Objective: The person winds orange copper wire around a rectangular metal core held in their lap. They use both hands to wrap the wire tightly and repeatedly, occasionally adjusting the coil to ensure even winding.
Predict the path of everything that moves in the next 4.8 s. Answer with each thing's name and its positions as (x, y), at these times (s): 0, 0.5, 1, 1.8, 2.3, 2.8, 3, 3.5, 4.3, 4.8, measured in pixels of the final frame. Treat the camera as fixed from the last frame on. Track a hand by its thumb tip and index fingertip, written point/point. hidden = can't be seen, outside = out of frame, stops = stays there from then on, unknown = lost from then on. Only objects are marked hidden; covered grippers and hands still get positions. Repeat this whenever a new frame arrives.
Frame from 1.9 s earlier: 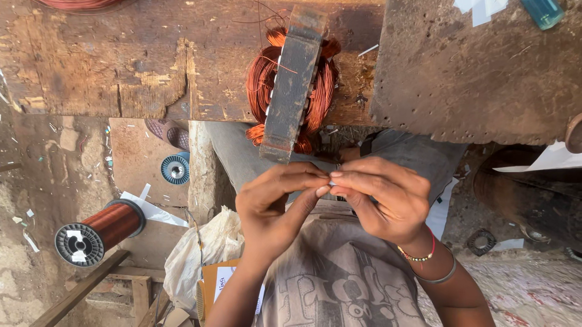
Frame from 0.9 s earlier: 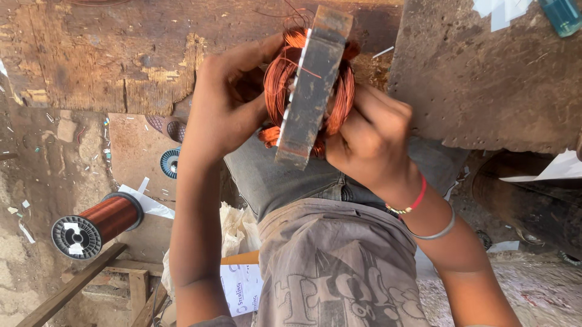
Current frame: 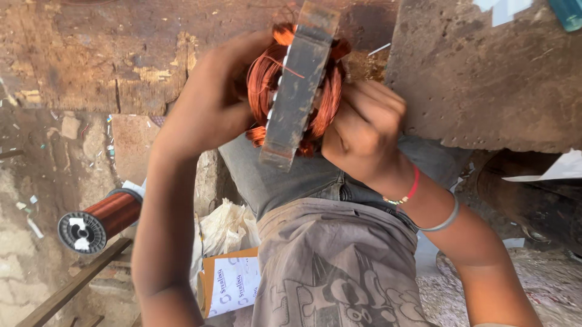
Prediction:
metal stator core with copper coils: (298, 86) (288, 82) (286, 77) (286, 83) (280, 69) (281, 80) (288, 81) (297, 64) (306, 68) (298, 72)
left hand: (278, 98)/(285, 40) (288, 89)/(292, 31) (293, 87)/(299, 29) (306, 77)/(307, 34) (276, 80)/(288, 38) (292, 88)/(293, 32) (289, 81)/(286, 29) (314, 130)/(276, 102) (340, 29)/(290, 39) (267, 31)/(263, 39)
right hand: (339, 109)/(333, 105) (337, 105)/(334, 102) (347, 95)/(348, 98) (333, 105)/(331, 104) (354, 88)/(351, 82) (341, 82)/(350, 48) (330, 98)/(334, 55) (388, 147)/(391, 132) (311, 147)/(311, 107) (327, 105)/(328, 98)

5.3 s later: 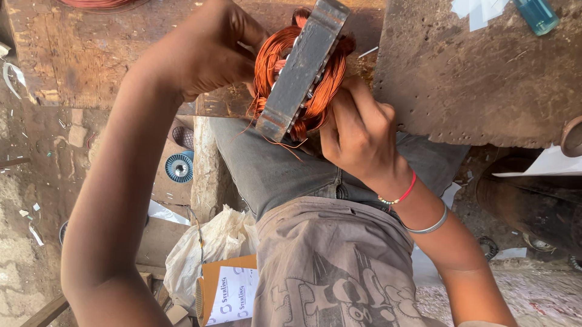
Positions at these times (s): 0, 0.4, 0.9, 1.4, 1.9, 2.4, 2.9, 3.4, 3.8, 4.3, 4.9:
metal stator core with copper coils: (302, 71) (314, 75) (324, 82) (326, 77) (326, 79) (327, 77) (328, 75) (323, 84) (327, 90) (331, 75) (320, 75)
left hand: (270, 81)/(284, 62) (271, 78)/(292, 66) (277, 78)/(297, 64) (278, 76)/(298, 62) (279, 75)/(297, 65) (279, 72)/(300, 58) (281, 74)/(289, 74) (288, 80)/(296, 73) (282, 87)/(292, 79) (283, 78)/(287, 71) (282, 81)/(304, 51)
right hand: (330, 106)/(331, 97) (341, 105)/(337, 103) (339, 108)/(331, 102) (347, 110)/(339, 108) (343, 113)/(339, 111) (351, 104)/(338, 96) (370, 111)/(369, 110) (354, 133)/(358, 117) (343, 124)/(330, 123) (351, 114)/(351, 112) (326, 132)/(324, 120)

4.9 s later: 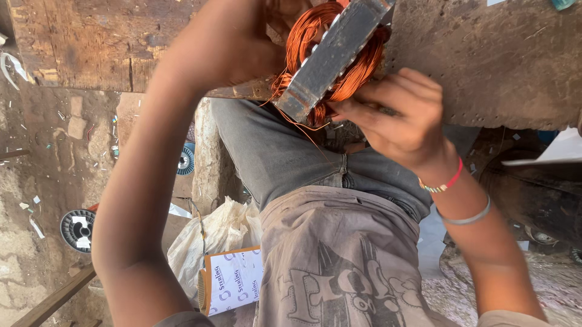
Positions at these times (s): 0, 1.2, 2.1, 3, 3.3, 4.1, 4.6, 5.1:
left hand: (295, 62)/(318, 30) (300, 57)/(309, 38) (276, 66)/(310, 34) (287, 60)/(308, 38) (286, 63)/(304, 43) (278, 64)/(303, 44) (281, 62)/(308, 33) (284, 66)/(308, 40)
right hand: (340, 114)/(340, 101) (344, 75)/(341, 51) (340, 75)/(340, 48) (368, 88)/(360, 88) (363, 103)/(371, 102) (341, 76)/(334, 52) (340, 70)/(336, 48) (335, 69)/(338, 43)

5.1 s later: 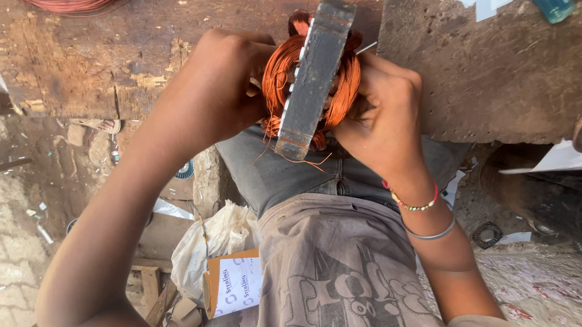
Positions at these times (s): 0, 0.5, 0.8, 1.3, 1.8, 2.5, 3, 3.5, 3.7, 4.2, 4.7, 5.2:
metal stator core with copper coils: (314, 80) (313, 85) (308, 86) (310, 88) (309, 90) (306, 86) (302, 84) (310, 87) (309, 89) (306, 94) (307, 87) (299, 86)
left hand: (266, 96)/(289, 71) (265, 103)/(293, 71) (268, 104)/(286, 75) (270, 106)/(287, 78) (270, 102)/(272, 89) (269, 103)/(277, 84) (262, 100)/(275, 78) (274, 100)/(287, 74) (278, 96)/(281, 76) (272, 100)/(279, 85) (281, 90)/(281, 84) (284, 88)/(277, 82)
right hand: (318, 101)/(318, 77) (322, 102)/(321, 88) (320, 100)/(323, 88) (314, 104)/(313, 76) (313, 110)/(316, 84) (309, 107)/(321, 85) (318, 98)/(318, 83) (319, 98)/(314, 71) (315, 101)/(306, 77) (311, 108)/(307, 82) (318, 112)/(308, 89) (318, 107)/(321, 96)

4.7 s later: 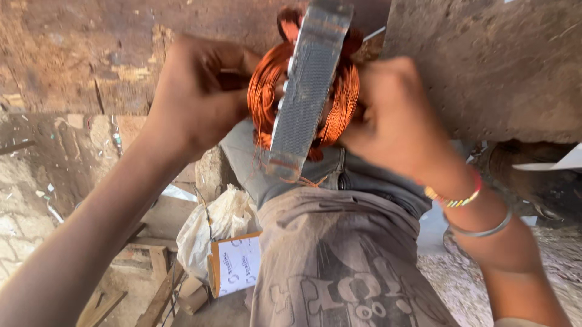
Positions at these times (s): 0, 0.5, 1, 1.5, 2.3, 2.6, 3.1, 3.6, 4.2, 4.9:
metal stator core with copper coils: (307, 91) (298, 89) (295, 93) (300, 91) stops
left hand: (277, 95)/(278, 87) (282, 91)/(274, 83) (280, 95)/(273, 81) (275, 113)/(291, 84) (275, 108)/(298, 70) (277, 111)/(292, 78) (281, 111)/(294, 73) (278, 112)/(293, 86) (272, 110)/(288, 69) (269, 101)/(278, 71)
right hand: (320, 118)/(308, 94) (320, 114)/(323, 101) (330, 117)/(330, 104) (320, 115)/(328, 97) (321, 112)/(329, 107) (343, 132)/(345, 130) (341, 158)/(340, 148) (329, 110)/(337, 108) (333, 135)/(334, 136) (317, 109)/(300, 80)

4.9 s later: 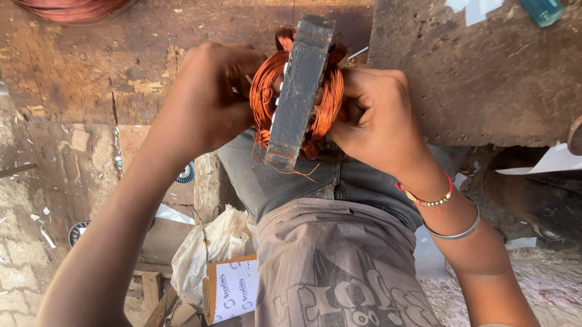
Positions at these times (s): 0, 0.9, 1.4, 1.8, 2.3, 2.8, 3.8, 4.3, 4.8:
metal stator core with copper coils: (298, 93) (311, 103) (316, 104) (317, 104) (315, 94) (319, 98) (323, 109) (324, 106) (314, 98)
left hand: (271, 103)/(279, 76) (289, 92)/(286, 84) (290, 94)/(286, 90) (288, 102)/(285, 91) (294, 91)/(280, 84) (274, 97)/(287, 68) (296, 101)/(290, 89) (292, 103)/(289, 84) (295, 92)/(285, 85)
right hand: (313, 105)/(298, 79) (335, 140)/(329, 138) (339, 137)/(332, 135) (336, 134)/(330, 125) (324, 132)/(328, 124) (311, 120)/(322, 124) (338, 148)/(328, 143) (339, 137)/(329, 131) (362, 170)/(366, 158)

